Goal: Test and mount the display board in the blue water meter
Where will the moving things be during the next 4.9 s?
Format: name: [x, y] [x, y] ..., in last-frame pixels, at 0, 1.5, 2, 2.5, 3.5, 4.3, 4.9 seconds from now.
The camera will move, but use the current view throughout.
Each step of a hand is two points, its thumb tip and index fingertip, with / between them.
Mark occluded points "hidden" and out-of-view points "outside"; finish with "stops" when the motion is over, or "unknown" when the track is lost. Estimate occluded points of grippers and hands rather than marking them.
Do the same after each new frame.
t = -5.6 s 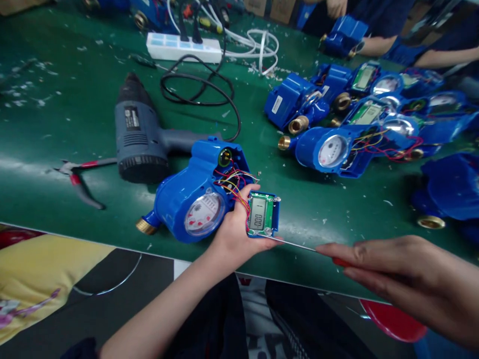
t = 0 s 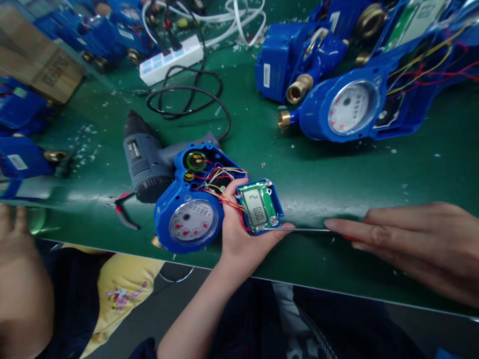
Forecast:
orange-handled screwdriver: [337, 232] hidden [359, 236] [347, 245] [341, 250] [346, 253] [344, 258]
LCD display board in blue holder: [259, 205] [256, 197] [262, 216] [264, 218] [265, 215] stops
left hand: [298, 225]/[249, 183] [296, 215]/[245, 177] [294, 242]/[253, 189] [300, 248]/[256, 193] [300, 249]/[255, 191] [300, 248]/[254, 191] [304, 251]/[254, 190]

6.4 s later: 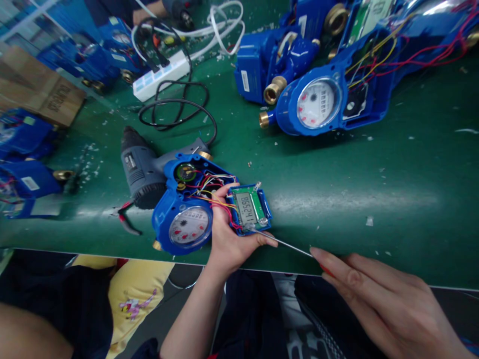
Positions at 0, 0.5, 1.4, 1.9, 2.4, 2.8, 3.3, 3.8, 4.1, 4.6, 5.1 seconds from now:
orange-handled screwdriver: [322, 263] [322, 264] [350, 212] [338, 180] stops
left hand: [286, 240]/[235, 186] [285, 238]/[234, 188] [279, 232]/[235, 187] [268, 224]/[235, 187] [268, 226]/[235, 189] [271, 225]/[235, 188] [269, 224]/[235, 188] [271, 221]/[235, 189] [272, 219]/[236, 188] [271, 223]/[236, 188] [270, 228]/[238, 189]
right hand: [342, 273]/[313, 252] [341, 278]/[312, 255] [355, 238]/[340, 206] [248, 230]/[254, 230] [248, 231]/[254, 238] [256, 222]/[260, 235] [263, 225]/[264, 238] [272, 218]/[262, 228] [270, 218]/[263, 228] [258, 225]/[264, 234] [264, 222]/[265, 231]

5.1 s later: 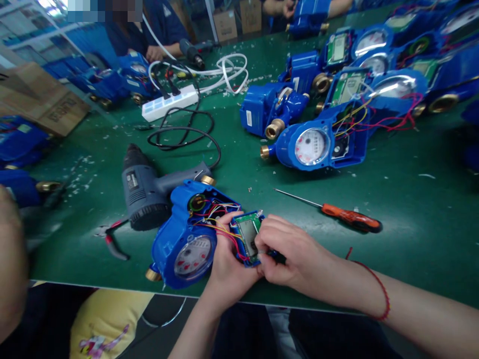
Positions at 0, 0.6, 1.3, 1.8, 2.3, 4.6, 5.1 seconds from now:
LCD display board in blue holder: [249, 234] [254, 234] [244, 229] [242, 225] [239, 224] [232, 248] [232, 248]
left hand: [269, 256]/[241, 216] [276, 258]/[242, 203] [267, 252]/[227, 201] [264, 246]/[222, 199] [238, 257]/[210, 224] [50, 277]/[35, 275] [99, 302]/[95, 276]
right hand: [267, 251]/[268, 262] [285, 210]/[287, 217] [275, 218]/[284, 222] [270, 224]/[271, 219] [273, 239]/[272, 238] unknown

